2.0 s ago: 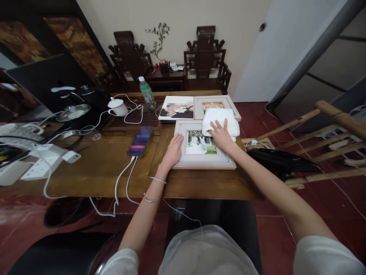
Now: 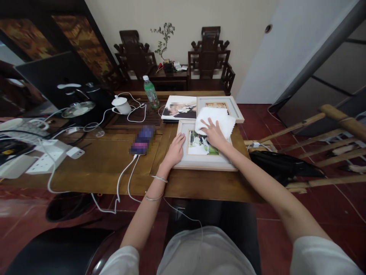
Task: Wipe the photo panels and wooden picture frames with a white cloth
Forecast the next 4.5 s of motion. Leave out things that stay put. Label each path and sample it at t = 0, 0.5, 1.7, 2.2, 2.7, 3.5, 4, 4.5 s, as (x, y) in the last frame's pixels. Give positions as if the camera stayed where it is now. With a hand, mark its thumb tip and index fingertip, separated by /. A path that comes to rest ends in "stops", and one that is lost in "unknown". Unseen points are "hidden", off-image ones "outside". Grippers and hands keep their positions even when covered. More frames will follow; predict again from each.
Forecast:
white cloth: (215, 122) (206, 155) (202, 147) (200, 149) (202, 156) (206, 152) (232, 153) (231, 153)
left hand: (181, 147)/(188, 136) (184, 141)/(187, 135) (186, 138)/(186, 130) (184, 137)/(185, 130) (186, 140)/(187, 133) (185, 142)/(187, 135) stops
right hand: (211, 136)/(199, 131) (208, 169)/(190, 170) (199, 161)/(188, 163) (191, 163)/(186, 163) (184, 168)/(182, 166) (196, 165)/(191, 166) (220, 166)/(213, 166) (224, 168)/(213, 167)

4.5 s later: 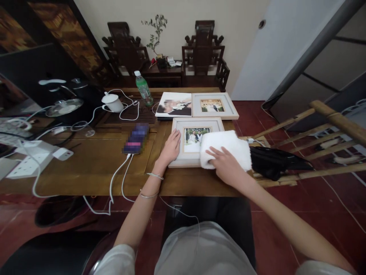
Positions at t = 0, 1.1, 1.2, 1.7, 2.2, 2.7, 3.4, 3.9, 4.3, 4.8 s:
white cloth: (225, 150) (239, 150) (235, 147) (189, 116) (219, 116) (238, 144) (224, 121) (220, 136) (219, 150) (214, 122)
right hand: (218, 165)/(209, 164) (237, 165)/(223, 163) (234, 161)/(220, 158) (187, 127)/(180, 128) (215, 125)/(207, 123) (237, 160)/(225, 159) (224, 133)/(212, 128) (217, 149)/(208, 147) (219, 161)/(205, 159) (213, 135)/(201, 132)

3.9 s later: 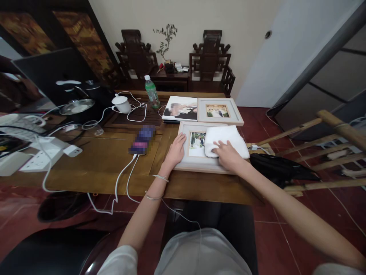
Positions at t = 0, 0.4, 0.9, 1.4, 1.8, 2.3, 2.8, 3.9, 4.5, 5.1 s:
white cloth: (225, 141) (224, 155) (220, 127) (221, 162) (220, 130) (217, 149) (203, 133) (206, 155) (230, 157) (215, 156)
right hand: (222, 154)/(213, 152) (224, 167)/(209, 163) (218, 140)/(206, 136) (223, 178)/(203, 175) (216, 142)/(205, 137) (214, 163)/(200, 160) (197, 146)/(188, 144) (197, 172)/(191, 167) (225, 174)/(214, 170) (213, 174)/(201, 172)

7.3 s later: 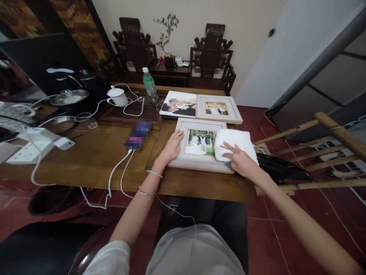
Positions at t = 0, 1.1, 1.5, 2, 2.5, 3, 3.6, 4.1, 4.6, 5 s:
white cloth: (235, 146) (219, 146) (222, 127) (219, 154) (217, 129) (208, 145) (206, 148) (199, 129) (202, 117) (234, 121)
right hand: (235, 161)/(220, 158) (211, 157)/(200, 153) (218, 140)/(208, 136) (215, 164)/(201, 162) (212, 142)/(202, 138) (207, 158)/(192, 153) (202, 159)/(189, 160) (193, 141)/(185, 140) (197, 129)/(190, 129) (227, 132)/(218, 132)

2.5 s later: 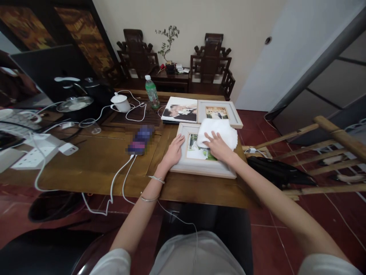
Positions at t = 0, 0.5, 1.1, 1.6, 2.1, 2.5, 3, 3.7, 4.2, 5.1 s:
white cloth: (218, 134) (210, 150) (207, 152) (200, 134) (203, 122) (234, 126) (241, 153) (235, 157) (216, 131) (202, 132)
right hand: (213, 147)/(203, 142) (208, 163)/(193, 158) (204, 164)/(190, 165) (194, 146)/(186, 145) (198, 133)/(191, 133) (228, 137)/(219, 136) (240, 168)/(225, 169) (234, 173)/(216, 173) (210, 143)/(199, 139) (193, 146)/(184, 141)

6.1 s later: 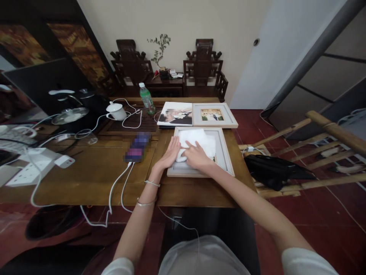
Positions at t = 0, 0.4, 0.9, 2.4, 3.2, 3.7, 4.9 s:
white cloth: (196, 145) (196, 155) (228, 160) (196, 124) (240, 155) (230, 133) (224, 160)
left hand: (180, 143)/(180, 136) (176, 142)/(179, 136) (181, 150)/(183, 140) (177, 153)/(184, 142) stops
right hand: (188, 158)/(180, 158) (183, 170)/(179, 169) (223, 177)/(211, 176) (192, 135)/(186, 136) (241, 171)/(228, 173) (228, 145)/(219, 146) (217, 177)/(207, 175)

